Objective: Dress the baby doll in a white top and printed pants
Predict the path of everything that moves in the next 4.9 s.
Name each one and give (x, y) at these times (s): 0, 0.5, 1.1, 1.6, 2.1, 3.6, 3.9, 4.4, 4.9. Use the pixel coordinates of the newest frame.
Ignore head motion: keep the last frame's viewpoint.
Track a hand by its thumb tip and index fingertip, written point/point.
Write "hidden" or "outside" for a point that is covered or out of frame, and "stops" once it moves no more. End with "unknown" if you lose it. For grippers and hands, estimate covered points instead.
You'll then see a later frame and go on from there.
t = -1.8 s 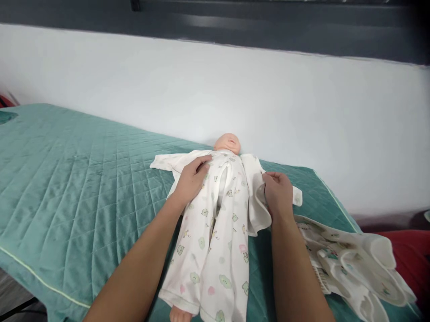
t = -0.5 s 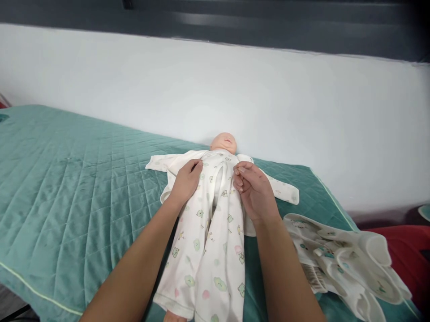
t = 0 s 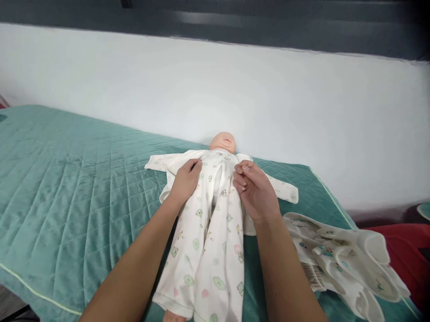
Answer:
white baby top: (172, 173) (172, 173) (172, 173) (161, 185) (154, 190) (155, 181) (162, 181) (156, 182) (159, 180)
baby doll: (220, 155) (220, 155) (220, 155) (218, 153) (217, 154) (216, 149) (227, 149) (223, 149) (214, 151)
left hand: (200, 162)/(205, 163) (195, 161)/(200, 157) (188, 157)/(190, 152) (177, 155)/(179, 153) (178, 159)/(177, 156) (176, 155)/(182, 153) (173, 158)/(181, 156) (176, 158)/(183, 150) (168, 157)/(176, 151)
right hand: (242, 168)/(243, 167) (243, 165)/(245, 170) (249, 179)/(243, 165) (262, 177)/(254, 169) (256, 173)/(254, 165) (183, 163)/(186, 158) (195, 159)/(197, 155) (187, 159)/(189, 154) (231, 147)/(230, 146)

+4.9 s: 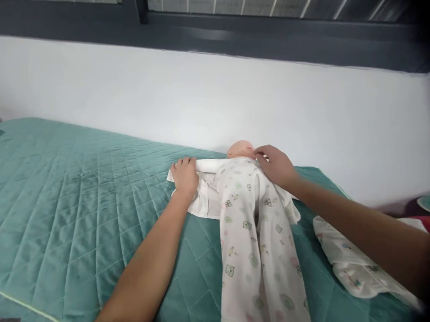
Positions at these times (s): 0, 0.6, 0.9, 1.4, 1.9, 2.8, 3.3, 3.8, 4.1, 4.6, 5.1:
printed baby pants: (255, 234) (255, 234) (255, 234) (255, 234) (255, 234) (255, 234) (255, 234) (255, 234) (255, 234) (255, 234) (239, 219)
white baby top: (206, 197) (202, 196) (281, 204) (282, 209) (283, 212) (278, 208) (282, 209) (278, 205) (275, 209) stops
baby doll: (239, 161) (240, 161) (239, 160) (237, 166) (229, 166) (227, 162) (227, 163) (238, 158) stops
left hand: (190, 169)/(196, 161) (193, 173)/(196, 161) (265, 177)/(265, 175) (278, 182)/(274, 179) (278, 190)/(277, 187) (276, 176)/(274, 171) (281, 183)/(276, 173) (218, 158)/(220, 162) (218, 160)/(216, 168) (229, 159)/(220, 157) (237, 163)/(232, 152)
right hand: (257, 156)/(252, 155) (288, 182)/(283, 172) (289, 181)/(281, 177) (292, 182)/(285, 179) (297, 183)/(288, 183) (297, 182)/(291, 179) (300, 179)/(290, 178) (292, 176)/(287, 176) (273, 173)/(269, 173) (263, 175)/(258, 175) (261, 176)/(257, 174)

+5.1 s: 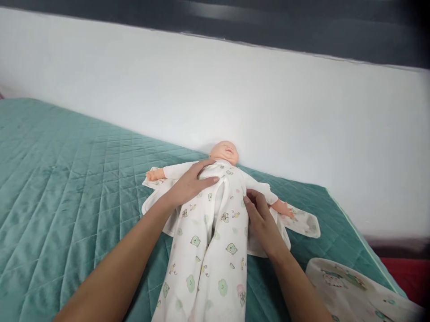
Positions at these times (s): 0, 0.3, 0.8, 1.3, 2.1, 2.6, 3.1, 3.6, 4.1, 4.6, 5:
printed baby pants: (210, 243) (209, 248) (207, 248) (209, 251) (206, 263) stops
left hand: (217, 177)/(216, 161) (217, 181)/(217, 166) (216, 182)/(219, 172) (213, 182)/(218, 184) (219, 206)/(242, 187) (214, 208)/(215, 200) (208, 229)/(190, 208) (205, 228)/(186, 209) (201, 222)/(185, 203) (199, 221)/(190, 195) (199, 217)/(188, 194)
right hand: (245, 196)/(243, 191) (243, 197)/(243, 192) (242, 197)/(243, 192) (243, 199)/(247, 189) (239, 218)/(241, 220) (234, 212)/(241, 215) (231, 209)/(239, 212) stops

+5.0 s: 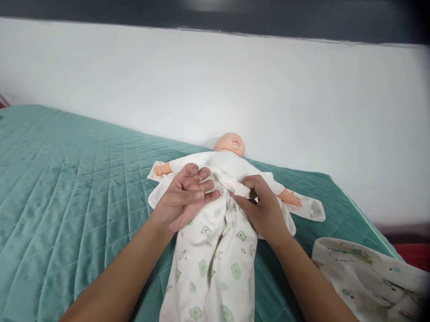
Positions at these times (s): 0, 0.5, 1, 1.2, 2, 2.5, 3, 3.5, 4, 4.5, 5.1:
left hand: (206, 194)/(194, 174) (194, 185)/(183, 166) (195, 185)/(183, 166) (196, 186)/(180, 174) (193, 188)/(178, 178) (194, 188)/(177, 179) (194, 187)/(178, 176) (193, 184)/(181, 171) (194, 184)/(182, 170) (196, 184)/(184, 170) (196, 184)/(181, 175)

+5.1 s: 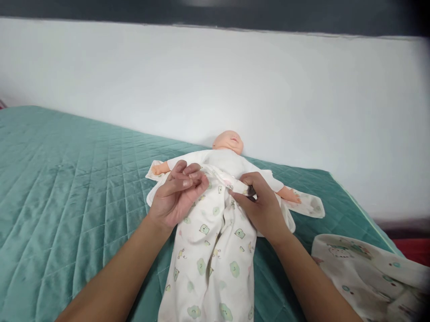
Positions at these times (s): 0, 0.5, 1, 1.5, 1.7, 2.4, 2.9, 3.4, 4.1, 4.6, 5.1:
printed baby pants: (213, 247) (213, 246) (213, 255) (210, 255) (210, 257) (209, 275) (210, 270) (211, 271) (198, 300) outside outside
left hand: (194, 182)/(179, 173) (194, 180)/(182, 166) (216, 184)/(221, 170) (218, 186)/(213, 182) (212, 191)/(201, 195) (195, 214)/(188, 217) (202, 201)/(197, 204) (194, 235)/(189, 238) (182, 270)/(178, 264) outside/(161, 315) outside
right hand: (233, 190)/(242, 189) (233, 190)/(242, 190) (232, 195)/(245, 201) (232, 194)/(240, 197) (234, 194)/(241, 197) (248, 238)/(248, 243) (237, 236)/(246, 233) (240, 235)/(250, 240) outside outside outside

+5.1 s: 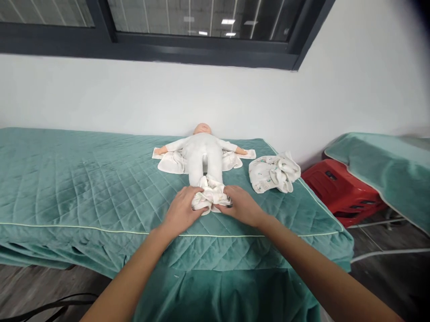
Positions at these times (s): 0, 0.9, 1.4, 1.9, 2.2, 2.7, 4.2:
printed baby pants: (210, 196) (212, 204) (212, 203) (230, 238) (188, 206) (161, 203) (163, 191)
left hand: (203, 206)/(204, 191) (198, 207)/(202, 192) (209, 194)/(188, 189) unknown
right hand: (216, 205)/(224, 201) (235, 191)/(232, 200) (264, 123)/(276, 159) unknown

